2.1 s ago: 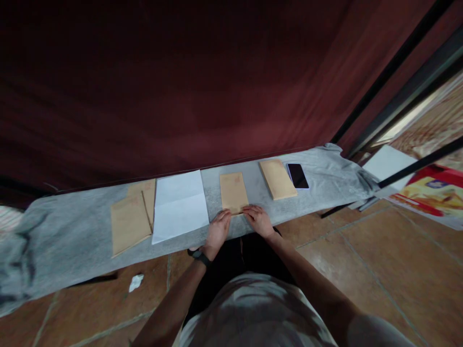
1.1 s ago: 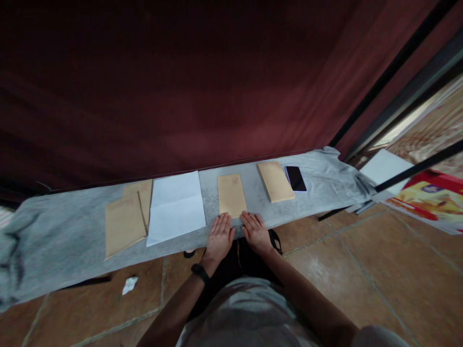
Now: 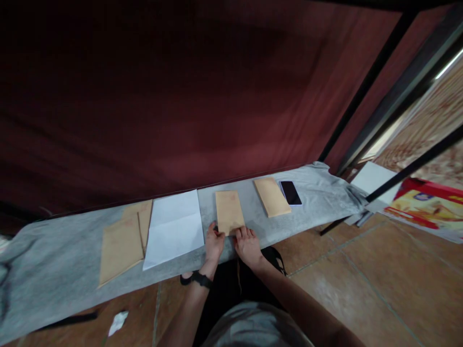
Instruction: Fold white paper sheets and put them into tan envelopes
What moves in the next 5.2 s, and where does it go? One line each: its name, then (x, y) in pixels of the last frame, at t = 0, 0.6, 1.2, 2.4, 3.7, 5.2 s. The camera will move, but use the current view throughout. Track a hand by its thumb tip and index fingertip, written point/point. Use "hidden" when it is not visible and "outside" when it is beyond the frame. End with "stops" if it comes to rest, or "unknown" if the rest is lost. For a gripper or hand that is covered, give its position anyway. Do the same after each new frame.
tan envelope: (229, 212) (242, 210) (235, 213) stops
left hand: (222, 234)/(217, 223) (237, 230)/(228, 223) (227, 238)/(227, 228) (244, 210)/(244, 200) (241, 256)/(244, 236) (246, 257)/(240, 237)
right hand: (236, 238)/(236, 234) (247, 227)/(248, 233) (243, 245)/(238, 234) (242, 245)/(237, 231) (249, 245)/(242, 237) (252, 251)/(248, 236)

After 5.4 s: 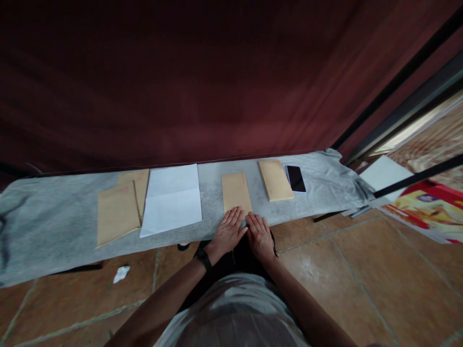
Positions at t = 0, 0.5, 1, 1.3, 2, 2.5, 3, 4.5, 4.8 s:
left hand: (246, 230)/(245, 213) (249, 208)/(247, 195) (248, 189)/(246, 179) (247, 191)/(245, 181) (240, 233)/(244, 217) (235, 238)/(236, 220) (236, 240)/(238, 220) (226, 219)/(223, 211) (233, 219)/(229, 218)
right hand: (250, 231)/(246, 218) (252, 231)/(246, 217) (252, 230)/(247, 215) (252, 230)/(246, 216) (247, 230)/(243, 218) (255, 221)/(252, 212) (248, 227)/(244, 216) (244, 215)/(247, 217) (245, 213)/(246, 217)

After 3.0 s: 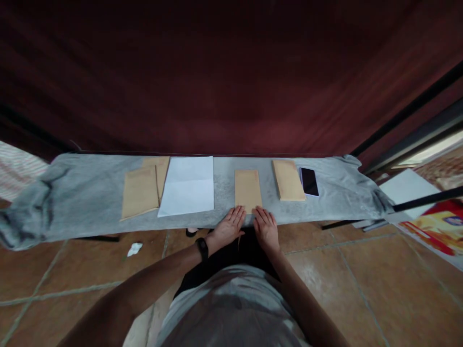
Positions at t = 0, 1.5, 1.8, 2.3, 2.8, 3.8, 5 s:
tan envelope: (247, 190) (250, 190) (244, 189) (276, 174) (288, 178) stops
left hand: (243, 232)/(247, 214) (236, 210)/(234, 203) (243, 211)/(239, 210) (246, 206)/(243, 204) (239, 211)/(238, 209) (239, 213)/(239, 211) (211, 211)/(201, 198)
right hand: (256, 221)/(253, 210) (254, 209)/(256, 212) (255, 207)/(255, 211) (281, 195)/(279, 200) (293, 192)/(296, 199) (295, 193)/(290, 198) (284, 204)/(281, 206)

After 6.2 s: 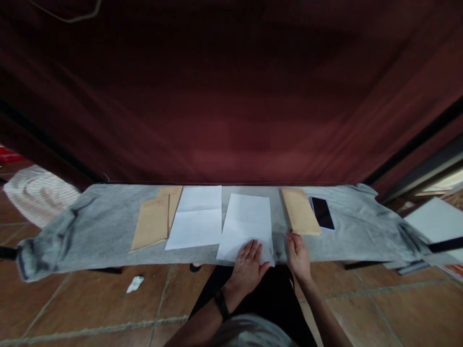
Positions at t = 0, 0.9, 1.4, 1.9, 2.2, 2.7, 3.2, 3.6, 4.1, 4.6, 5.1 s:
white paper sheet: (247, 227) (251, 226) (248, 225) (244, 219) (248, 183) (250, 220) (254, 233) (255, 232) (256, 224) (255, 228) (255, 230)
left hand: (266, 261)/(261, 243) (247, 221)/(243, 210) (235, 207)/(232, 199) unknown
right hand: (289, 239)/(284, 234) (261, 228)/(264, 215) (266, 218)/(269, 209) (265, 206)/(265, 208) (273, 181)/(272, 184) (277, 241)/(271, 232) (274, 264)/(268, 246) (276, 267)/(267, 244) (286, 263)/(269, 244) (286, 260)/(269, 245) (279, 256)/(272, 249)

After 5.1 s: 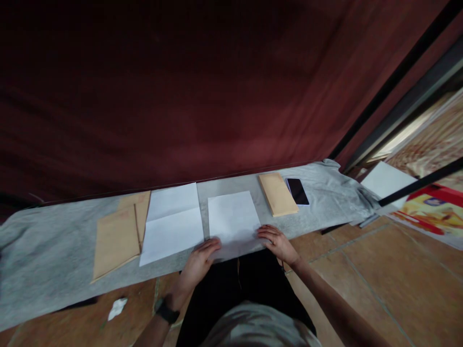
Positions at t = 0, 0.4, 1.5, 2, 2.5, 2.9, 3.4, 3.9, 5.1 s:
white paper sheet: (235, 224) (233, 216) (231, 210) stops
left hand: (208, 259)/(222, 249) (216, 238)/(217, 236) (213, 215)/(211, 219) (211, 209)/(208, 211) (212, 208)/(209, 211) (218, 208)/(214, 202) (232, 212)/(228, 202) stops
right hand: (263, 242)/(255, 237) (259, 229)/(256, 228) (252, 210)/(254, 213) (250, 203)/(252, 202) (236, 208)/(238, 197) (233, 213)/(236, 200) (236, 211)/(235, 200) (236, 211)/(235, 200) (237, 207)/(234, 199)

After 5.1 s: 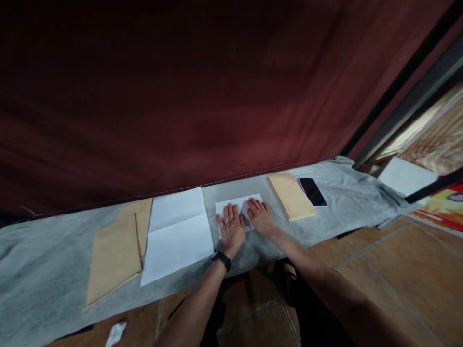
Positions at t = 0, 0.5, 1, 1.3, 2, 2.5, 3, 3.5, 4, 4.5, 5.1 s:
left hand: (239, 218)/(235, 207) (241, 217)/(235, 206) (244, 220)/(233, 208) (241, 220)/(228, 209) (239, 218)/(231, 206) (241, 213)/(229, 204) (234, 215)/(222, 206) (243, 228)/(237, 214) (232, 231)/(224, 219) (240, 213)/(237, 202) (231, 214)/(222, 205)
right hand: (248, 211)/(244, 203) (249, 210)/(249, 198) (252, 210)/(253, 198) (252, 209)/(254, 197) (248, 215)/(246, 202) (249, 215)/(247, 203) (258, 211)/(259, 200) (249, 225)/(246, 211) (261, 220)/(264, 206) (243, 210)/(241, 202) (254, 208)/(257, 197)

